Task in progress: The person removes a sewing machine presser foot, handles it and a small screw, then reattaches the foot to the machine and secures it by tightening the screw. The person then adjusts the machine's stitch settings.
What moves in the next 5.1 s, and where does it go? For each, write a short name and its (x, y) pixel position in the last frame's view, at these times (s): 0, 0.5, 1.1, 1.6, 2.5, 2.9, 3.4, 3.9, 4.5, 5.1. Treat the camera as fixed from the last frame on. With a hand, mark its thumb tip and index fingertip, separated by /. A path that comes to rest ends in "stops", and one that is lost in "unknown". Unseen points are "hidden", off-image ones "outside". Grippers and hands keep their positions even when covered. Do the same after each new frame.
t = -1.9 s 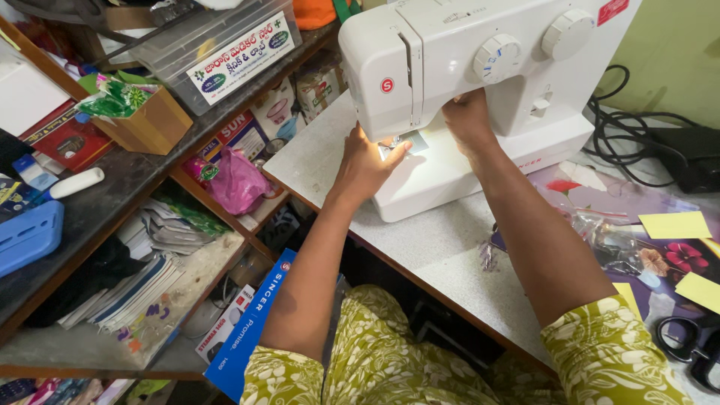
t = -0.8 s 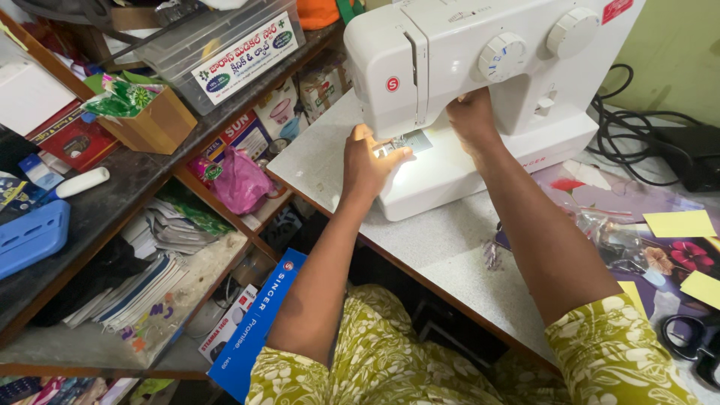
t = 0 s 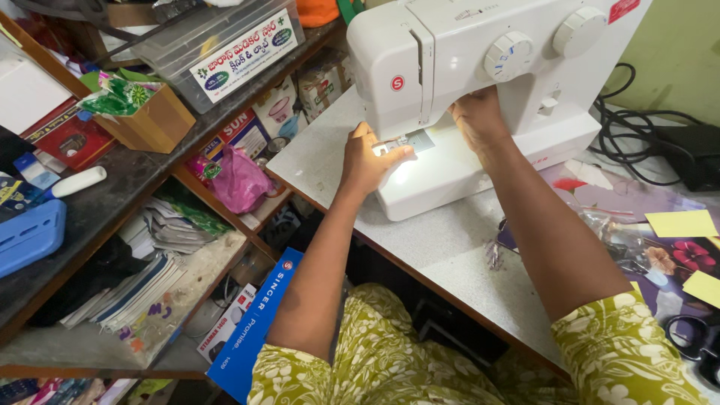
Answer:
small flat metal screwdriver: hidden hidden (388, 153) (388, 153) (388, 153) (388, 153) (379, 156) (362, 133) (355, 141) (367, 137)
left hand: (412, 152)/(398, 140) (414, 155)/(401, 137) (412, 152)/(393, 137) (412, 153)/(398, 138) (414, 152)/(384, 132) (385, 144)/(374, 118) (392, 163)/(384, 155) (364, 144)/(370, 121) (369, 137)/(368, 134) (376, 133)/(372, 128)
right hand: (447, 92)/(453, 64) (450, 92)/(448, 69) (440, 99)/(437, 83) (441, 95)/(442, 81) (424, 115)/(423, 112) (419, 157)/(423, 132) (414, 155)/(425, 130) (410, 154)/(419, 132) (407, 153)/(419, 135) (404, 156)/(421, 138)

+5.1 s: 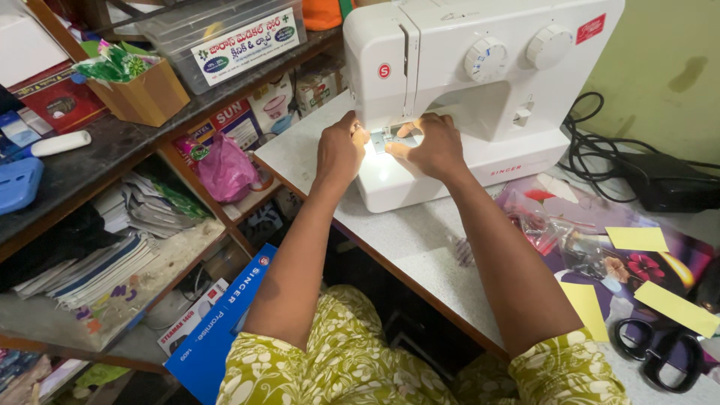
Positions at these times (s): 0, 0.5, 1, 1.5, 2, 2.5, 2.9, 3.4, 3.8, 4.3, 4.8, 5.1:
left hand: (364, 129)/(361, 124) (369, 134)/(367, 134) (372, 139)/(365, 138) (372, 140)/(365, 137) (378, 136)/(368, 129) (372, 143)/(373, 141) (375, 132)/(369, 140) (373, 139)/(369, 130) (375, 138)/(367, 127) (374, 138)/(373, 123) (369, 147)/(364, 141) (376, 138)/(365, 136)

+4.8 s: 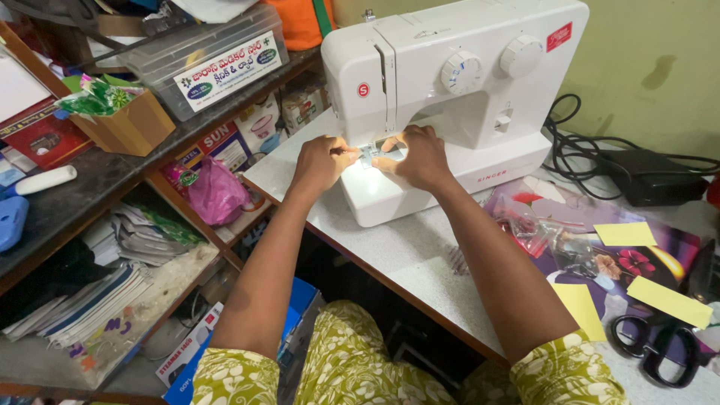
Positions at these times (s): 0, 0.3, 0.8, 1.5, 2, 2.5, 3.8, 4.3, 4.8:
left hand: (353, 159)/(348, 153) (360, 150)/(349, 148) (359, 151)/(349, 156) (359, 144)/(358, 149) (356, 153)/(348, 137) (355, 149)/(348, 141) (355, 147)/(347, 148) (361, 154)/(351, 155) (353, 149)/(345, 153)

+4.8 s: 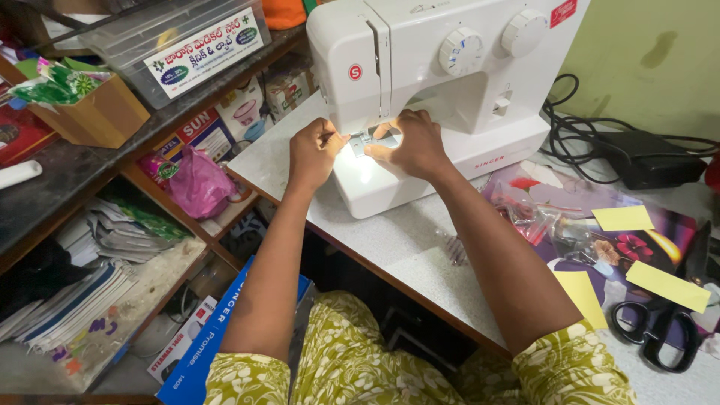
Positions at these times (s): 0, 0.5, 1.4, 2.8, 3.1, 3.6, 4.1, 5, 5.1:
small flat metal screwdriver: (334, 136) (340, 134) (334, 143) (345, 139) (340, 136) (351, 138) (338, 144) stops
left hand: (346, 135)/(338, 140) (354, 139)/(349, 132) (337, 134)/(342, 135) (362, 140)/(357, 126) (358, 143)/(345, 142) (360, 145)/(357, 132) (351, 146)/(344, 145) (341, 138)/(338, 136) (344, 140)/(340, 136)

